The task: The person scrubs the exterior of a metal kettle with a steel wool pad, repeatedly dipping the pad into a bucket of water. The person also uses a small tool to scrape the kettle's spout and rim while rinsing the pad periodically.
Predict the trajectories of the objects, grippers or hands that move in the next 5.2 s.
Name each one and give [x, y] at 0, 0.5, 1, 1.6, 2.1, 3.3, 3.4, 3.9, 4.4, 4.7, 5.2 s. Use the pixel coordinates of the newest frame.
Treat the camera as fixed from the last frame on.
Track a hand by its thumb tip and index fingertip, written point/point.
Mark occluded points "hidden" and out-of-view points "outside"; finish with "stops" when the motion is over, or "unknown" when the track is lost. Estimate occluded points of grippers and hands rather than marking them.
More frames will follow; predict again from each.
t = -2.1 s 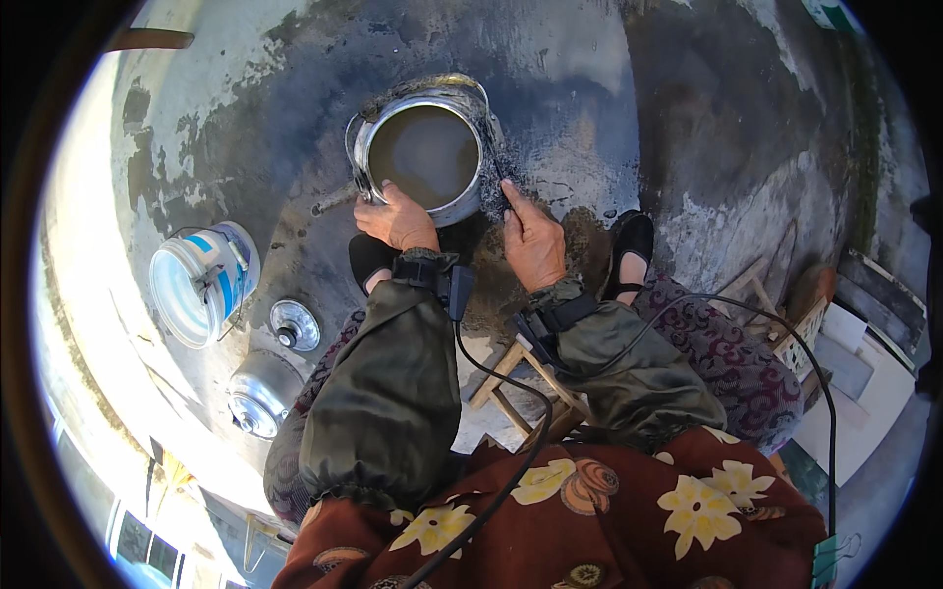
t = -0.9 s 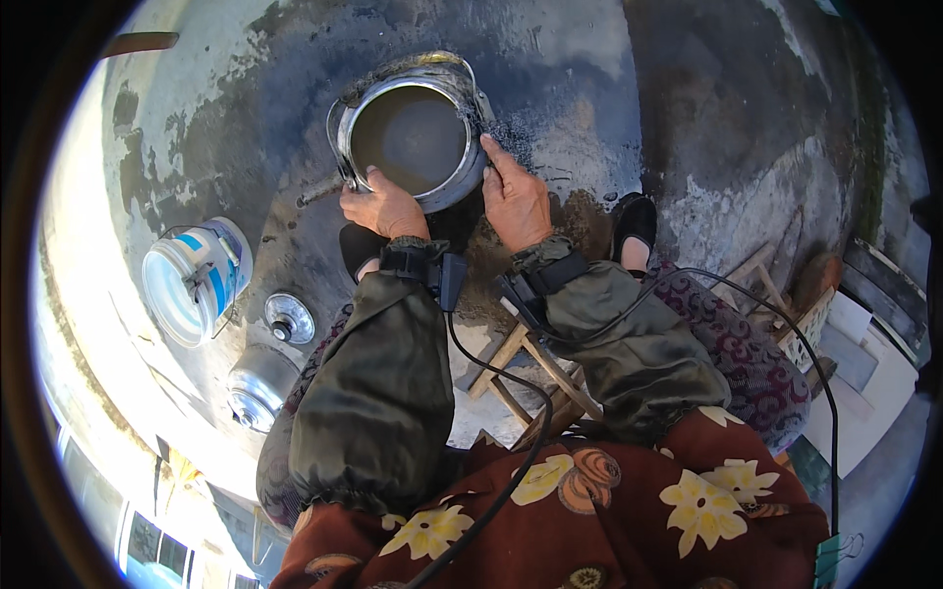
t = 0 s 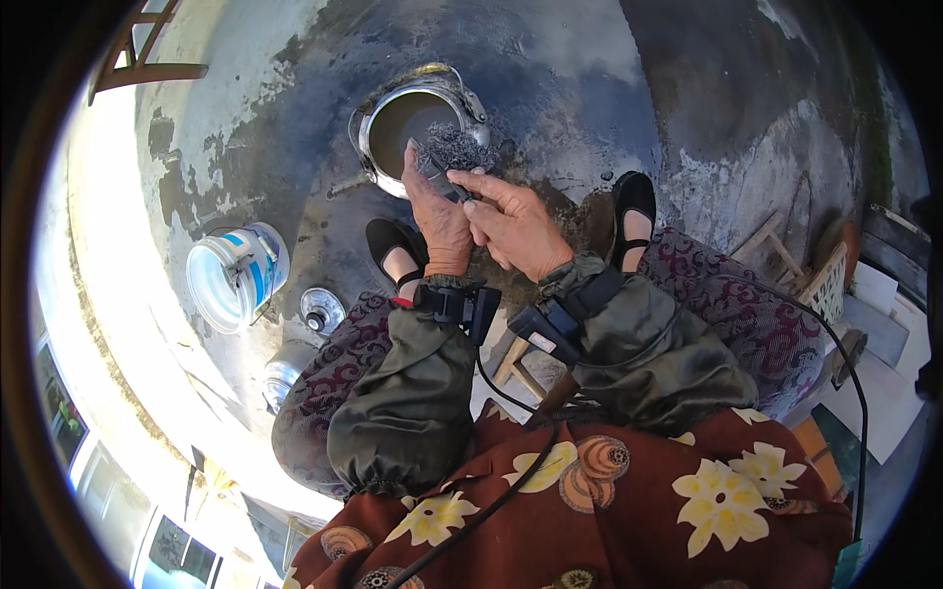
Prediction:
steel wool scrubber with thin handle: [452, 152] [462, 167] [493, 148] [483, 160] [480, 154] [474, 156] [476, 156] [477, 152] [481, 142] [473, 137] [476, 126]
left hand: [462, 171]/[419, 152] [441, 145]/[429, 145] [476, 139]/[466, 136] [463, 123]/[454, 123] [468, 131]/[443, 115] [472, 150]/[453, 146] [474, 149]/[455, 147] [472, 146]/[455, 146] [477, 137]/[457, 133] [405, 157]/[376, 157] [372, 157]/[367, 184]
right hand: [471, 207]/[452, 179] [537, 188]/[521, 163] [519, 172]/[515, 143] [511, 180]/[502, 153] [505, 185]/[498, 158] [498, 180]/[487, 149] [499, 186]/[490, 155] [492, 164]/[483, 135] [500, 171]/[490, 143] [500, 154]/[482, 127] [500, 147]/[482, 125]

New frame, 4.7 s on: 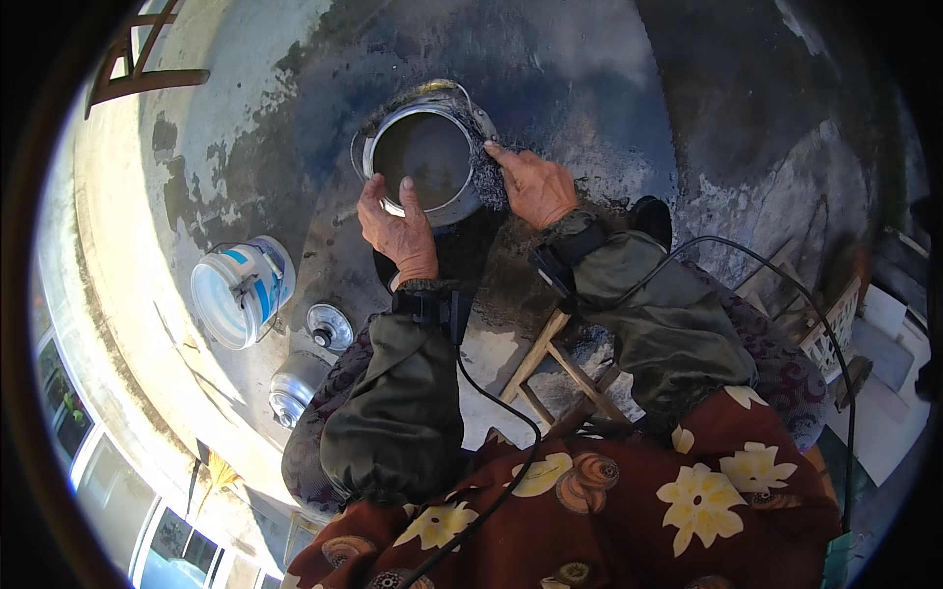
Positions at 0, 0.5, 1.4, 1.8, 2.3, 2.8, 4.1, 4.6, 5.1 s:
steel wool scrubber with thin handle: [483, 162] [487, 150] [495, 156] [503, 162] [500, 160] [503, 166] [510, 152] [502, 147] [496, 152]
left hand: [411, 183]/[381, 182] [378, 178]/[373, 203] [375, 180]/[373, 204] stops
right hand: [512, 181]/[494, 152] [512, 173]/[493, 149] [525, 198]/[513, 171] [532, 204]/[517, 177] [527, 199]/[515, 174] [527, 213]/[514, 186] [547, 194]/[534, 175] [536, 188]/[519, 172] [523, 193]/[508, 176]

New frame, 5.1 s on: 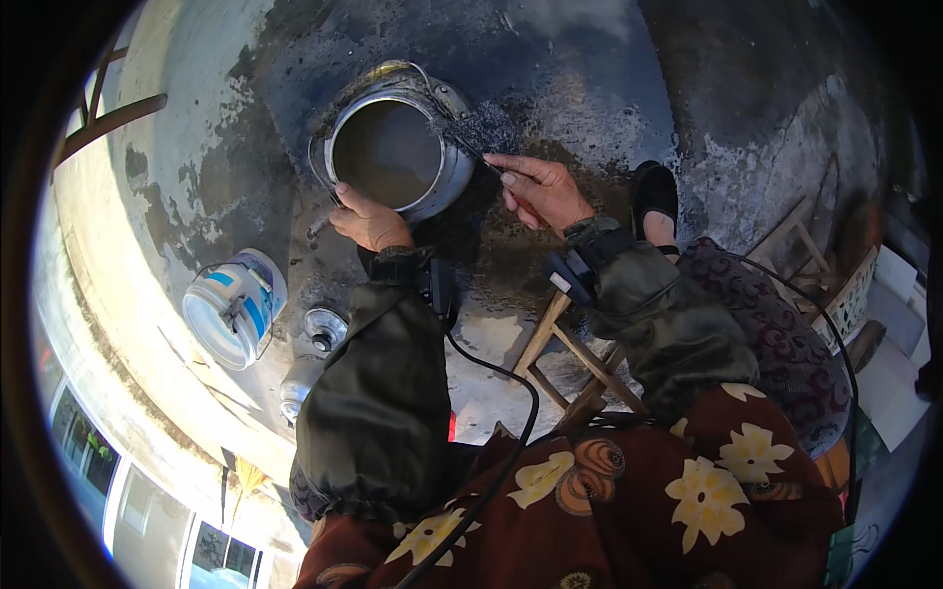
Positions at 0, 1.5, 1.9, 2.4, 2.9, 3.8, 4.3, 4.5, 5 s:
left hand: [338, 185]/[349, 205] [344, 180]/[349, 202] [346, 190]/[336, 208] [424, 111]/[419, 102] [420, 103]/[410, 88] [352, 176]/[349, 206] stops
right hand: [508, 175]/[489, 156] [475, 219]/[468, 188] [493, 218]/[482, 190] [506, 189]/[484, 168] [496, 179]/[479, 155] [489, 186]/[481, 157] [494, 200]/[488, 172] [503, 180]/[487, 154] [483, 179]/[469, 151]

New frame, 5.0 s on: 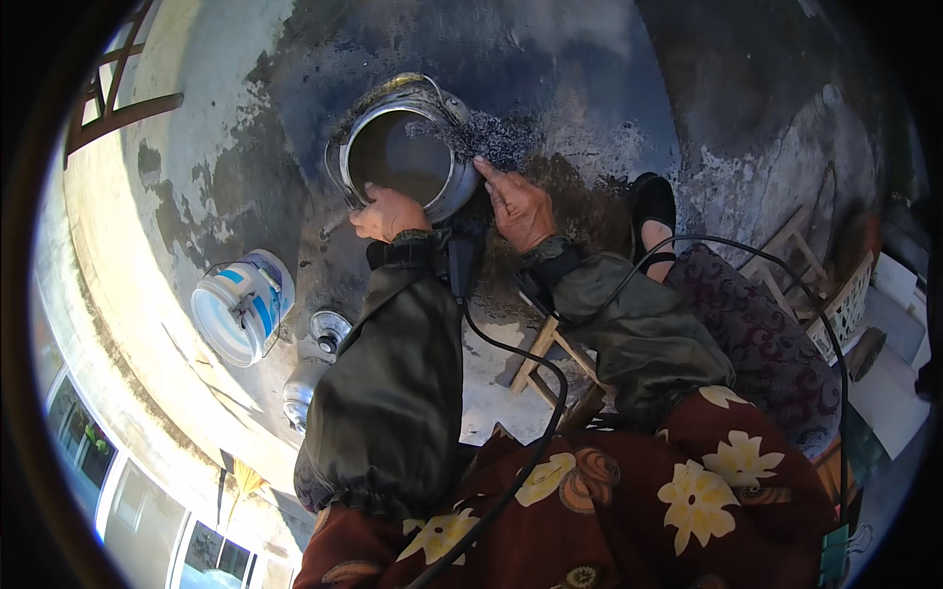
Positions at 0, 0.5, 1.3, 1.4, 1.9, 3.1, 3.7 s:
left hand: [366, 184]/[362, 213] [366, 185]/[360, 213] [376, 181]/[352, 203] [380, 179]/[347, 197] [440, 126]/[435, 109] [370, 179]/[361, 202] [371, 179]/[363, 201]
right hand: [489, 187]/[476, 161] [496, 197]/[485, 170] [495, 185]/[485, 161] [495, 184]/[485, 160] [518, 188]/[503, 163] [517, 204]/[502, 174] [501, 186]/[485, 158]

